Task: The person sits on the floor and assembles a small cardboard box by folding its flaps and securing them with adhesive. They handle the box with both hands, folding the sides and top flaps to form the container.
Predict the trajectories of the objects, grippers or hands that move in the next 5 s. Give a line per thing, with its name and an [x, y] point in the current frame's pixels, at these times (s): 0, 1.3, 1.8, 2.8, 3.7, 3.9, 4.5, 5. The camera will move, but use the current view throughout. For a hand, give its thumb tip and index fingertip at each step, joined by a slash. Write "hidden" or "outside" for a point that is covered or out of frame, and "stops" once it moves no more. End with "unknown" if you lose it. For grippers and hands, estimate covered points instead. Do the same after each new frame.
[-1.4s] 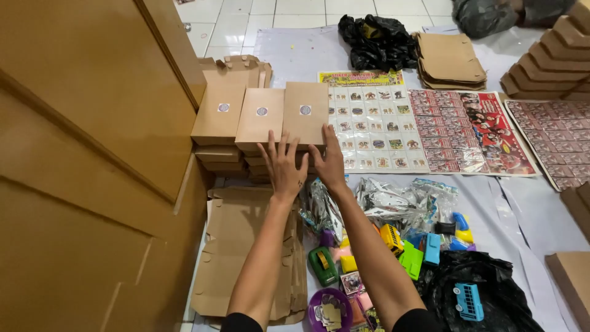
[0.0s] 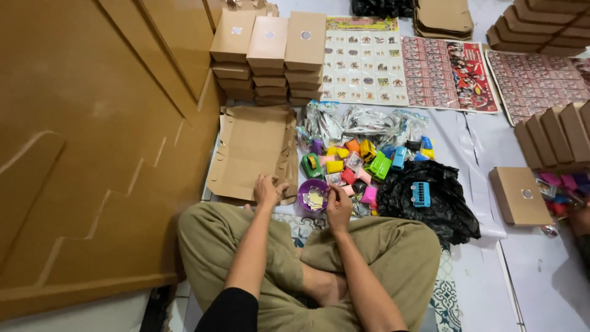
brown cardboard box blank with round sticker: [255, 152] [330, 157] [324, 171] [322, 170] [294, 164] [305, 164] [319, 175] [309, 168]
left hand: [288, 185]/[277, 179] [344, 237]/[345, 214] [297, 190]/[293, 186] [294, 183]/[283, 178] [284, 188]/[279, 185] [296, 186]/[291, 184] [282, 181]/[274, 179] [282, 181]/[273, 177]
right hand: [331, 190]/[327, 185] [345, 184]/[334, 187] [337, 193]/[343, 180] [343, 188]/[335, 191] [312, 195]/[342, 189] [315, 193]/[330, 187] [347, 189]/[335, 186] [330, 192]/[331, 185]

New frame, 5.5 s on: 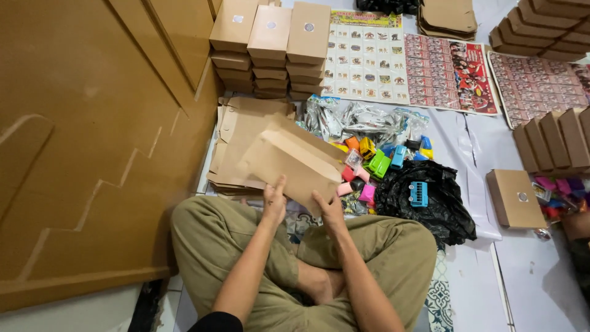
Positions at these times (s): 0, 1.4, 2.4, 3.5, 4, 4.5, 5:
brown cardboard box blank with round sticker: [295, 164] [317, 154] [317, 172] [315, 183] [325, 168] [306, 163] [311, 169]
left hand: [284, 176]/[281, 174] [306, 172]/[303, 171] [267, 157]/[273, 153] [288, 168]/[284, 170] [289, 169]/[284, 166] [285, 166]/[283, 163] [288, 173]/[282, 165]
right hand: [314, 194]/[326, 182] [332, 188]/[338, 184] [348, 186]/[352, 183] [344, 189]/[349, 186] [368, 189]/[352, 181] [332, 201]/[352, 173] [342, 193]/[344, 185]

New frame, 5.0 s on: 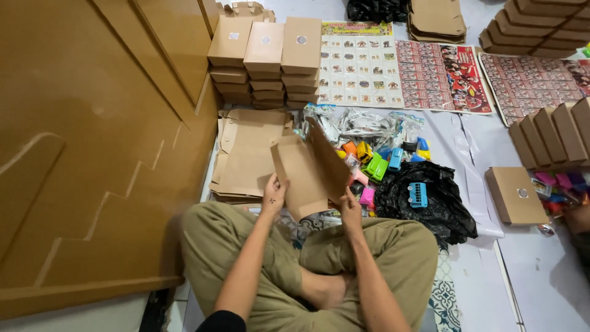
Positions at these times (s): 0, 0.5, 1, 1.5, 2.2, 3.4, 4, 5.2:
brown cardboard box blank with round sticker: [312, 172] [318, 174] [328, 170] [332, 171] [307, 165] [308, 171] stops
left hand: [289, 177]/[283, 169] [296, 182]/[287, 172] [269, 168]/[252, 157] [284, 178]/[277, 173] [294, 182]/[286, 175] [284, 172]/[283, 174] [303, 193]/[296, 179] [296, 185]/[290, 177]
right hand: [343, 195]/[345, 187] [337, 193]/[332, 197] [326, 198]/[326, 194] [340, 195]/[343, 187] [320, 203]/[332, 190] [317, 204]/[316, 204] [329, 196]/[330, 196] [335, 193]/[339, 187]

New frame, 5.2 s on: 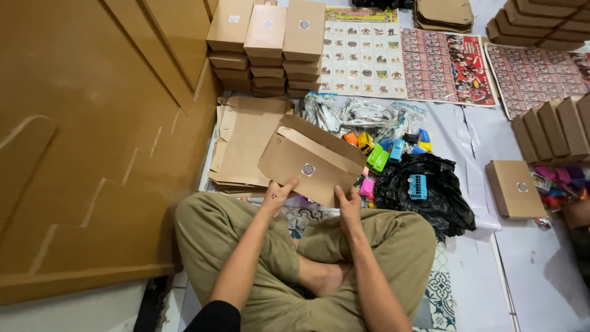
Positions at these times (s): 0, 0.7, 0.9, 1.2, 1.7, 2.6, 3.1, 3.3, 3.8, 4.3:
brown cardboard box blank with round sticker: [312, 160] [315, 144] [318, 145] [326, 146] [316, 168] [326, 198] [317, 191] stops
left hand: [297, 177]/[291, 169] [314, 180]/[316, 179] [285, 160]/[291, 159] [274, 149]/[271, 141] [265, 151]/[271, 146] [286, 148]/[311, 149] [312, 148]/[311, 145] [308, 144]/[307, 145] [308, 145]/[313, 144] [304, 147]/[315, 146]
right hand: [336, 186]/[340, 180] [329, 183]/[340, 175] [332, 184]/[342, 176] [345, 182]/[356, 173] [349, 189]/[354, 173] [329, 146]/[328, 142] [324, 144]/[323, 139] [316, 146]/[316, 142] [318, 145]/[319, 144] [326, 143]/[323, 140]

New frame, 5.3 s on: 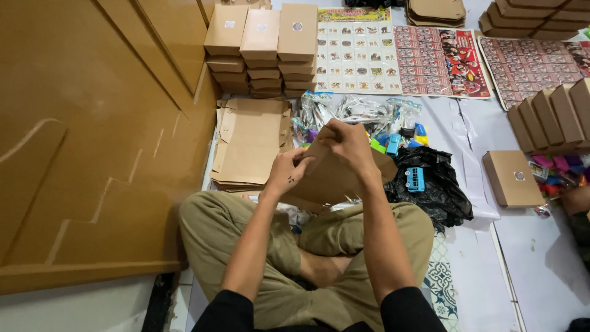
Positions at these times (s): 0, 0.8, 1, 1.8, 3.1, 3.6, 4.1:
brown cardboard box blank with round sticker: [334, 175] [321, 176] [319, 170] [338, 166] [334, 186] [339, 189] [341, 182]
left hand: [314, 160]/[311, 158] [308, 156]/[308, 148] [291, 141]/[298, 138] [303, 151]/[306, 150] [299, 166]/[305, 165] [300, 175]/[299, 175] [280, 162]/[286, 160]
right hand: [321, 145]/[324, 135] [315, 145]/[318, 143] [325, 143]/[318, 144] [311, 152]/[306, 143] [306, 166]/[314, 166] [300, 169]/[307, 168] [316, 152]/[317, 154]

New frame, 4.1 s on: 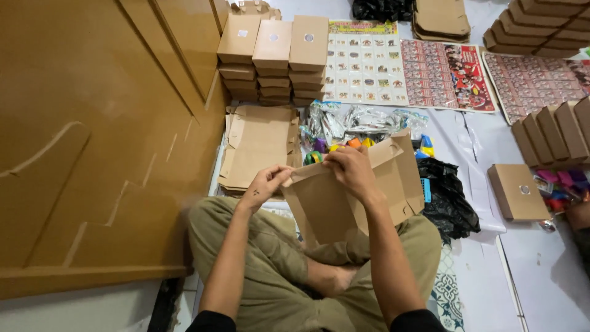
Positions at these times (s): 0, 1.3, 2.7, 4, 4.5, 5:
brown cardboard box blank with round sticker: [350, 194] [339, 203] [334, 220] [333, 229] stops
left hand: [290, 172]/[295, 170] [305, 192]/[301, 191] [342, 165]/[341, 154] [352, 163]/[358, 161] [357, 177]/[361, 164] [359, 173]/[355, 165]
right hand: [326, 163]/[326, 165] [379, 180]/[384, 174] [371, 185]/[368, 174] [351, 191]/[347, 187] [348, 194]/[346, 191] [345, 196]/[343, 197]

